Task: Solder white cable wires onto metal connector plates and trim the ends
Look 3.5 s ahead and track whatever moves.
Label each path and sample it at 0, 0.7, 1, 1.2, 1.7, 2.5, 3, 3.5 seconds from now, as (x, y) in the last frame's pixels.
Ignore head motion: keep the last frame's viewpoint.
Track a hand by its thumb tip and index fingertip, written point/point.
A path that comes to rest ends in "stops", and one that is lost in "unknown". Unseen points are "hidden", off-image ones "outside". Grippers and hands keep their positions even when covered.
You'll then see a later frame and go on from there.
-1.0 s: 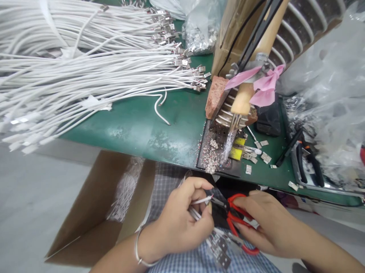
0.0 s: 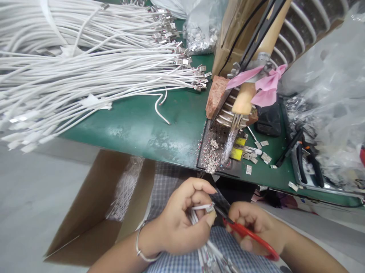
red-handled scissors: (238, 227) (239, 222) (239, 223) (236, 224) (234, 225) (232, 221) (231, 220) (230, 219)
small bunch of white cables with metal connectors: (204, 241) (203, 240) (203, 241) (203, 243) (203, 242) (205, 237) (204, 234) (203, 233)
left hand: (211, 215)/(213, 194) (212, 216)/(211, 189) (211, 217)/(211, 190) (212, 219)/(212, 191) (211, 220)/(213, 192) (209, 208)/(210, 186) (208, 208)/(207, 186) (207, 205)/(205, 184)
right hand: (244, 252)/(230, 232) (257, 257)/(234, 226) (251, 263)/(232, 221) (236, 248)/(231, 224) (239, 240)/(234, 223) (239, 235)/(232, 214) (238, 234)/(230, 217) (232, 225)/(228, 215)

